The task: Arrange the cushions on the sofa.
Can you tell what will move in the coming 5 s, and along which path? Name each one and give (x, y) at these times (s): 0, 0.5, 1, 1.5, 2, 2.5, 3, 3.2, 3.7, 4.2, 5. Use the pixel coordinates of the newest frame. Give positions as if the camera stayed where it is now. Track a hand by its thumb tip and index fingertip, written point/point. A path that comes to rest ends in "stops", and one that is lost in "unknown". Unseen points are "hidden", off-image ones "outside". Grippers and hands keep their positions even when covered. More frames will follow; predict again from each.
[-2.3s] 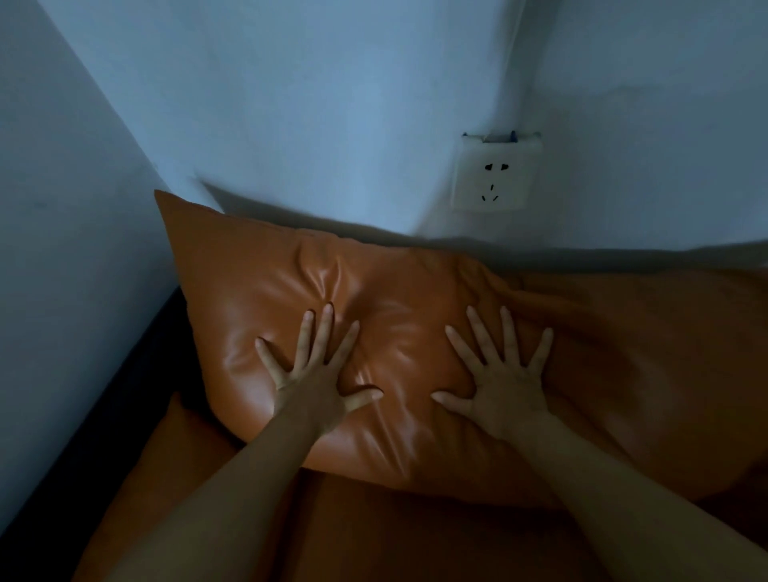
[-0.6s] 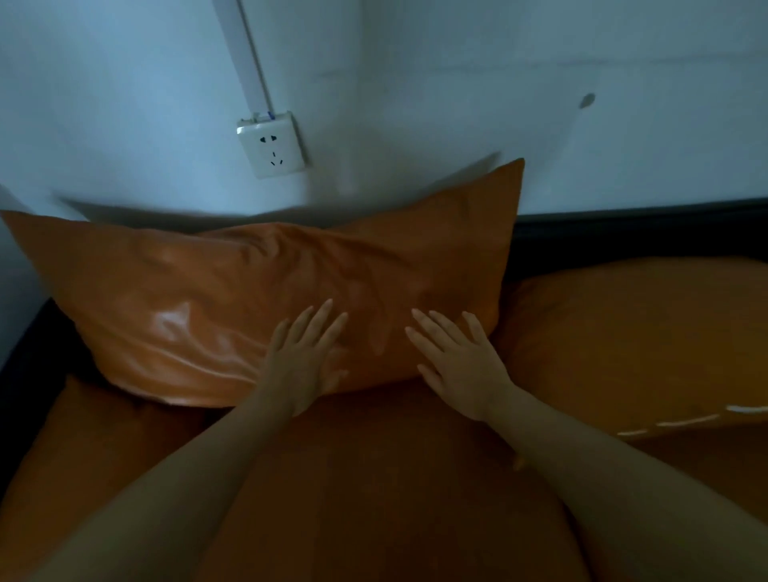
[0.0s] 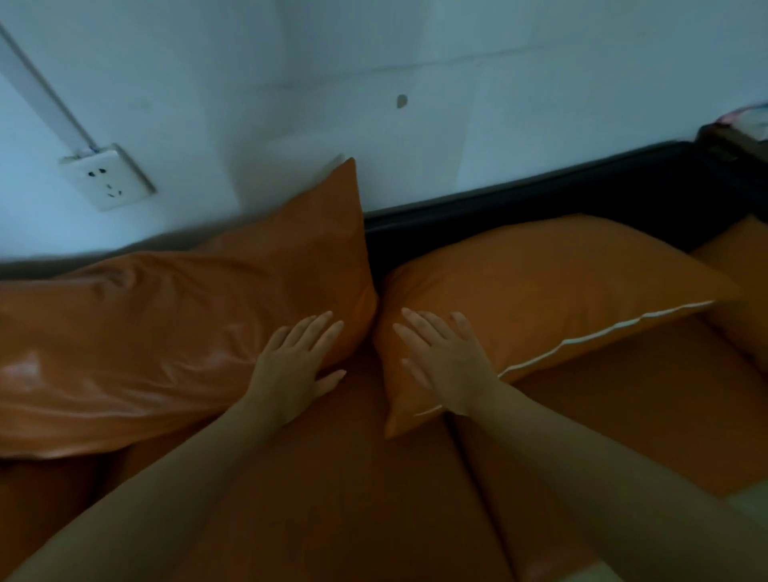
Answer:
large orange cushion with white zipper: (540, 300) (540, 300) (521, 302) (515, 316) (525, 320) (536, 329) (543, 336) (543, 339) (543, 337) (567, 345) (593, 379)
left hand: (343, 370)/(334, 327) (492, 353)/(468, 328) (508, 305)/(480, 299) (494, 256)/(467, 256) (520, 270)/(493, 252) (547, 309)/(520, 284) (553, 337)/(529, 315) (542, 323)/(520, 298) (545, 307)/(518, 308) (579, 352)/(559, 342) (599, 373)/(552, 373)
right hand: (409, 359)/(406, 336) (584, 356)/(570, 341) (588, 299)/(576, 292) (553, 238)/(545, 228) (575, 264)/(565, 255) (605, 299)/(597, 286) (637, 329)/(626, 312) (640, 329)/(627, 315) (637, 319)/(624, 308) (585, 293)/(570, 281) (656, 314)/(645, 298)

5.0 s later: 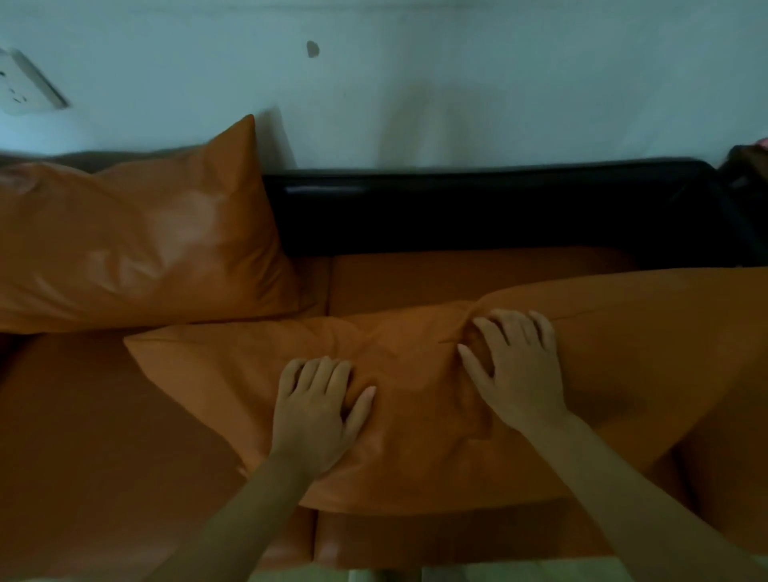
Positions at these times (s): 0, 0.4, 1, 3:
large orange cushion with white zipper: (444, 396) (449, 406) (485, 395) (522, 236)
left hand: (369, 386)/(345, 373) (382, 364)/(360, 343) (371, 334)/(363, 374) (426, 158)/(416, 176)
right hand: (465, 343)/(480, 325) (463, 343)/(483, 355) (517, 341)/(541, 333) (553, 159)/(566, 178)

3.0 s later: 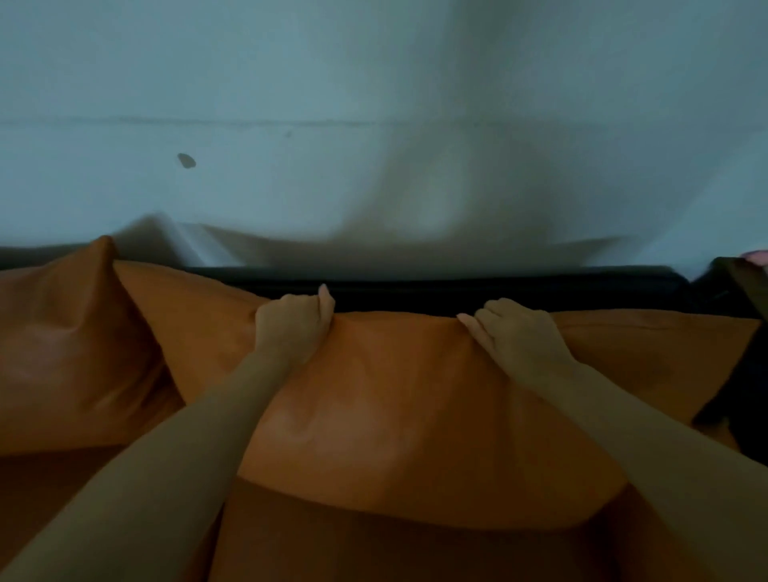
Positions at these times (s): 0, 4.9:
large orange cushion with white zipper: (426, 408) (415, 373)
left hand: (315, 293)/(309, 309) (395, 369)/(395, 330)

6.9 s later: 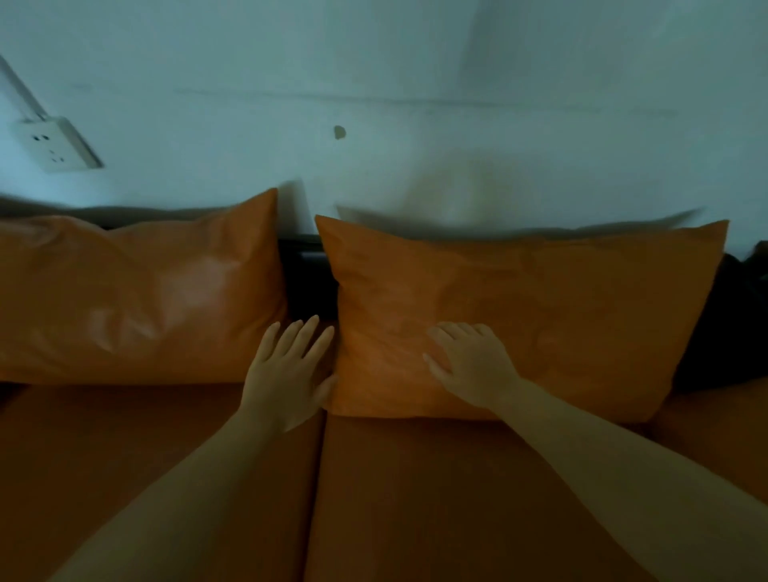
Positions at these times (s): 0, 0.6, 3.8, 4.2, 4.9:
large glossy orange-brown leather cushion: (114, 302) (114, 302) (172, 318) (167, 315) (189, 314)
left hand: (336, 374)/(322, 335) (282, 335)/(271, 299) (135, 336)/(127, 276) (84, 327)/(90, 295) (116, 336)/(115, 281)
right hand: (428, 355)/(433, 335) (326, 315)/(330, 302) (219, 322)/(225, 260) (169, 335)/(180, 295) (156, 327)/(192, 285)

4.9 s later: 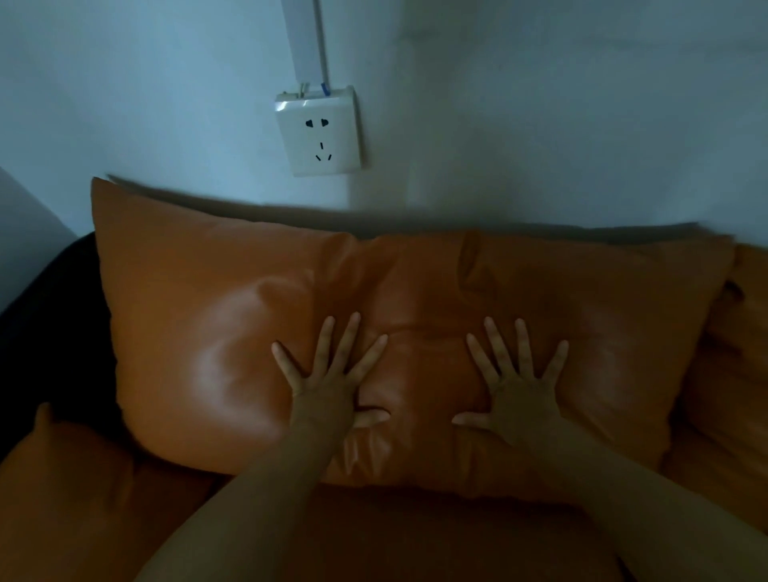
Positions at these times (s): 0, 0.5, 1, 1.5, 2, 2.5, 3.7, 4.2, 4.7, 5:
large glossy orange-brown leather cushion: (402, 358) (392, 364) (403, 360) (394, 335) stops
left hand: (392, 417)/(376, 333) (347, 413)/(299, 316) (349, 409)/(310, 315) (293, 455)/(268, 376) unknown
right hand: (450, 405)/(469, 337) (446, 443)/(452, 328) (436, 432)/(448, 325) (389, 479)/(403, 390) outside/(261, 510) outside outside outside outside outside

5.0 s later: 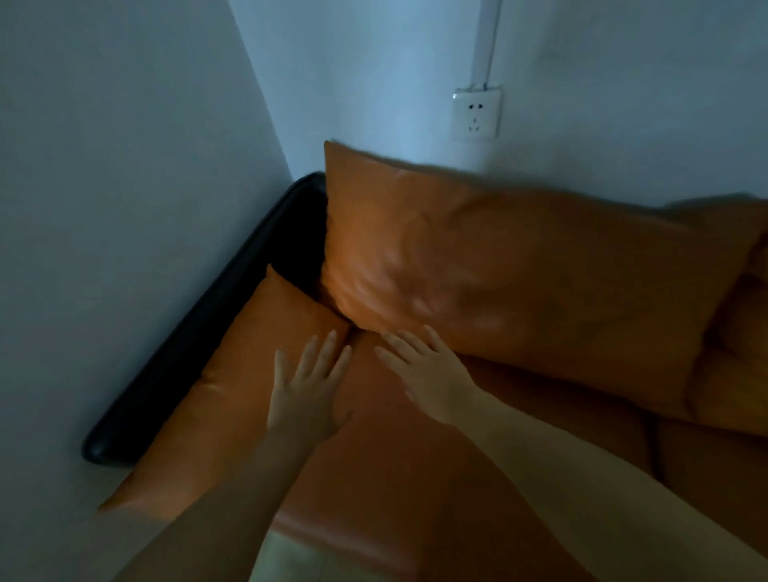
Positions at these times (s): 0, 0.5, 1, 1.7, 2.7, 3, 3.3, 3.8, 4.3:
large orange cushion with white zipper: (738, 354) (738, 354) (738, 354) (738, 354) (738, 354) (738, 354) (738, 354) (738, 354) outside
left hand: (359, 403)/(351, 339) (512, 466)/(516, 390) outside outside outside outside outside outside outside
right hand: (402, 379)/(375, 339) (594, 454)/(583, 400) outside outside outside outside outside outside outside

